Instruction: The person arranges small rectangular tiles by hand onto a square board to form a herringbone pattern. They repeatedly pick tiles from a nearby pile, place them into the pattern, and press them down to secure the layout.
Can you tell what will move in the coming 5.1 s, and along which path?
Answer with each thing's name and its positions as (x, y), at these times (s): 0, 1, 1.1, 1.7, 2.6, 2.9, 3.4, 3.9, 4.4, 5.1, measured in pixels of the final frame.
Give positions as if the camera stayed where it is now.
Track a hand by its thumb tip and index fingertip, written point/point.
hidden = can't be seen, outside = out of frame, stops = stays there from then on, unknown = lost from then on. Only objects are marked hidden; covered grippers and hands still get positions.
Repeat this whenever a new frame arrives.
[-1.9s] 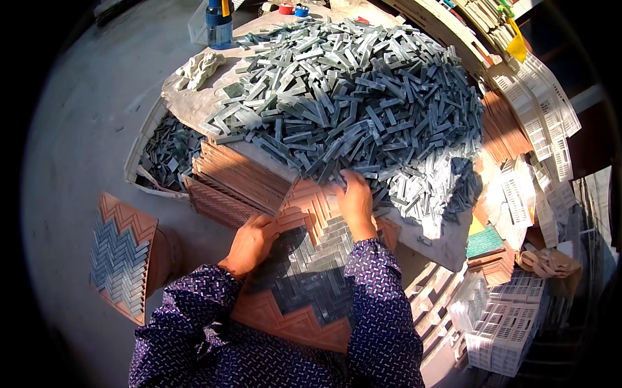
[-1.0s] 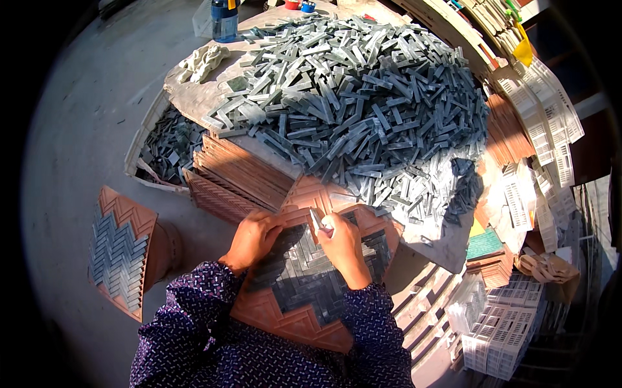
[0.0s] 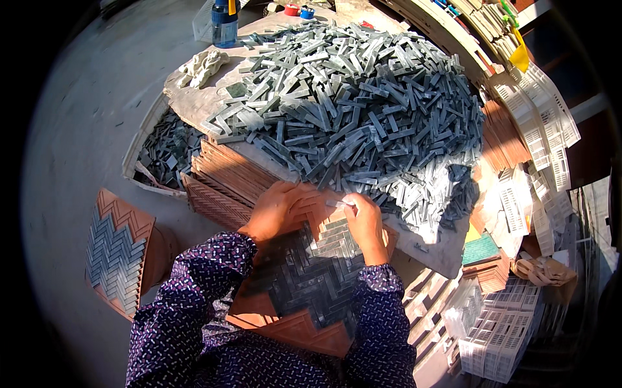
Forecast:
small gray rectangular tile: hidden (329, 172) (330, 171) (310, 209) (294, 214) hidden hidden hidden hidden hidden
small gray rectangular tile: hidden hidden hidden hidden hidden (312, 172) (293, 206) (299, 209) (299, 209) hidden
left hand: (302, 202)/(303, 195) (279, 231)/(279, 219) (278, 233)/(278, 222) (279, 236)/(282, 224) (277, 227)/(281, 220) (277, 226)/(281, 219) (292, 219)/(291, 210) (289, 213)/(295, 206) (285, 217)/(291, 210) (290, 257)/(281, 217)
right hand: (344, 206)/(346, 196) (325, 177)/(336, 171) (324, 171)/(336, 166) (322, 199)/(323, 201) (301, 202)/(307, 204) (303, 172)/(321, 170) (290, 219)/(298, 212) (309, 211)/(307, 199) (312, 208)/(310, 200) (332, 192)/(331, 190)

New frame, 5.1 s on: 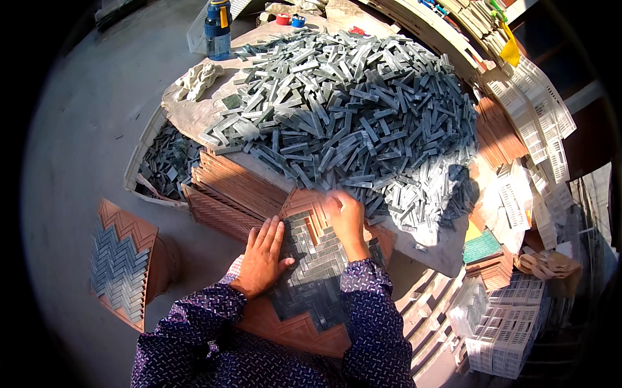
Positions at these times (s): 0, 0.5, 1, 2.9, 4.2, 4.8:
small gray rectangular tile: hidden (318, 195) (312, 224) hidden hidden hidden
left hand: (291, 260)/(281, 222) (294, 259)/(280, 222) (292, 259)/(280, 220) (265, 248)/(268, 239) (256, 254)/(259, 246) (255, 254)/(258, 247)
right hand: (330, 196)/(329, 194) (318, 201)/(324, 192) (308, 215)/(308, 206) (325, 206)/(330, 204) (315, 225)/(314, 208) (320, 214)/(325, 210)

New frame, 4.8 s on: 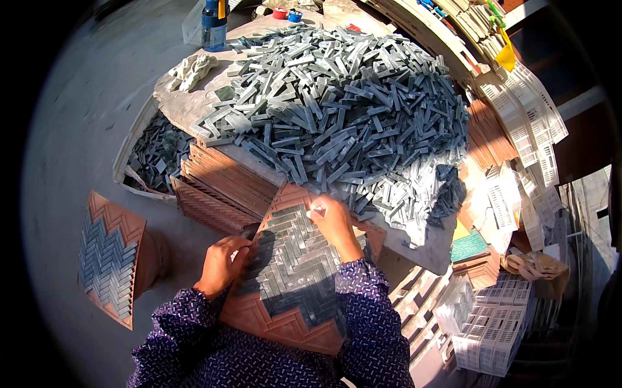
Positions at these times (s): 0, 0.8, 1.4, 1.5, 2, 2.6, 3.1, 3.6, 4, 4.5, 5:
orange herringbone mold board filled with tiles: (297, 268) (297, 268) (297, 268) (297, 268) (306, 266) (309, 271) stops
small gray rectangular tile: (315, 212) (295, 198) (292, 200) (290, 201) hidden hidden hidden hidden hidden hidden hidden
left hand: (246, 249)/(249, 243) (249, 239)/(253, 233) (281, 209)/(283, 196) (280, 210)/(282, 197) (280, 207)/(284, 191) (298, 259)/(308, 225) (306, 278)/(317, 243) (303, 278)/(316, 242) (279, 292)/(293, 255) (258, 303)/(268, 270) (255, 305)/(268, 271)
right hand: (312, 211)/(317, 207) (306, 197)/(305, 193) (305, 200)/(303, 188) (303, 202)/(299, 191) (337, 218)/(335, 206) (364, 278)/(364, 272) (353, 266)/(360, 252) (308, 290)/(329, 262) (286, 319)/(302, 289) (318, 297)/(339, 270) (327, 300)/(350, 273)

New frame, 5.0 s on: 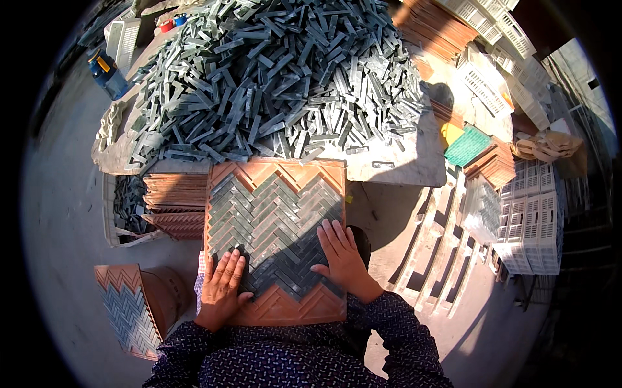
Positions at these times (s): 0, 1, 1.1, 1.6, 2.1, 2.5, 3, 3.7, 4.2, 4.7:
orange herringbone mold board filled with tiles: (277, 240) (277, 240) (277, 240) (277, 240) (276, 239) (277, 238) (273, 240) (273, 236) (276, 234) (261, 244)
left hand: (249, 295)/(242, 258) (236, 308)/(223, 273) (234, 313)/(220, 279) (235, 320)/(221, 285) (240, 322)/(221, 289) (206, 298)/(200, 285) (228, 297)/(221, 293) (223, 297)/(222, 288) (222, 296)/(223, 291) (212, 231)/(214, 229)
right hand: (312, 264)/(323, 225) (329, 298)/(344, 260) (329, 300)/(345, 263) (306, 225)/(315, 188) (294, 249)/(300, 207) (297, 286)/(292, 250) (322, 278)/(320, 264) (252, 311)/(252, 308) (249, 307)/(249, 305) (230, 164)/(238, 146)

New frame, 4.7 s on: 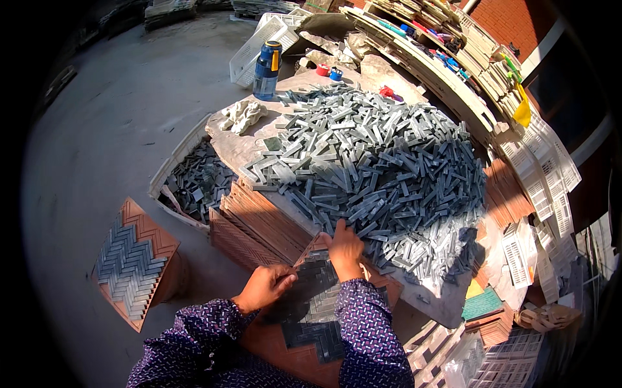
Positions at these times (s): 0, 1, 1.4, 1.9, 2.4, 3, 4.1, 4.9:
empty orange herringbone mold board: (245, 247) (245, 247) (234, 245) (244, 250) (232, 224) (256, 136) (420, 200) (361, 337)
left hand: (290, 278)/(290, 277) (259, 268)/(260, 262) (256, 266)/(262, 248) (253, 247)/(252, 247) (220, 185)/(222, 183) (202, 36)/(193, 53) (297, 170)/(299, 179) (243, 293)/(274, 272)
right hand: (324, 235)/(339, 227) (357, 203)/(368, 190) (398, 292)/(401, 284) (399, 327)/(399, 323) (375, 311)/(375, 301) (319, 306)/(315, 292) (471, 323)/(440, 290) (383, 375)/(398, 368)

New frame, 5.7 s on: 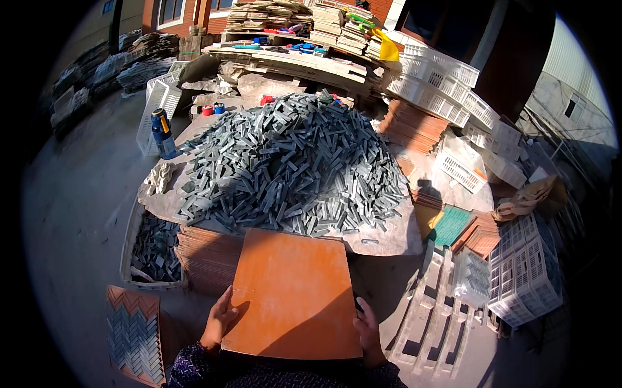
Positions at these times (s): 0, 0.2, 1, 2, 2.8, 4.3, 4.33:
left hand: (239, 312)/(235, 286) (238, 309)/(235, 283) (241, 315)/(232, 294) (259, 243)/(260, 232) (249, 271)/(248, 276) (248, 292)/(259, 285) (247, 291)/(259, 284)
right hand: (354, 320)/(358, 300) (353, 314)/(357, 297) (348, 317)/(350, 306) (324, 248)/(325, 240) (334, 287)/(326, 285) (340, 291)/(336, 284) (340, 291)/(336, 285)

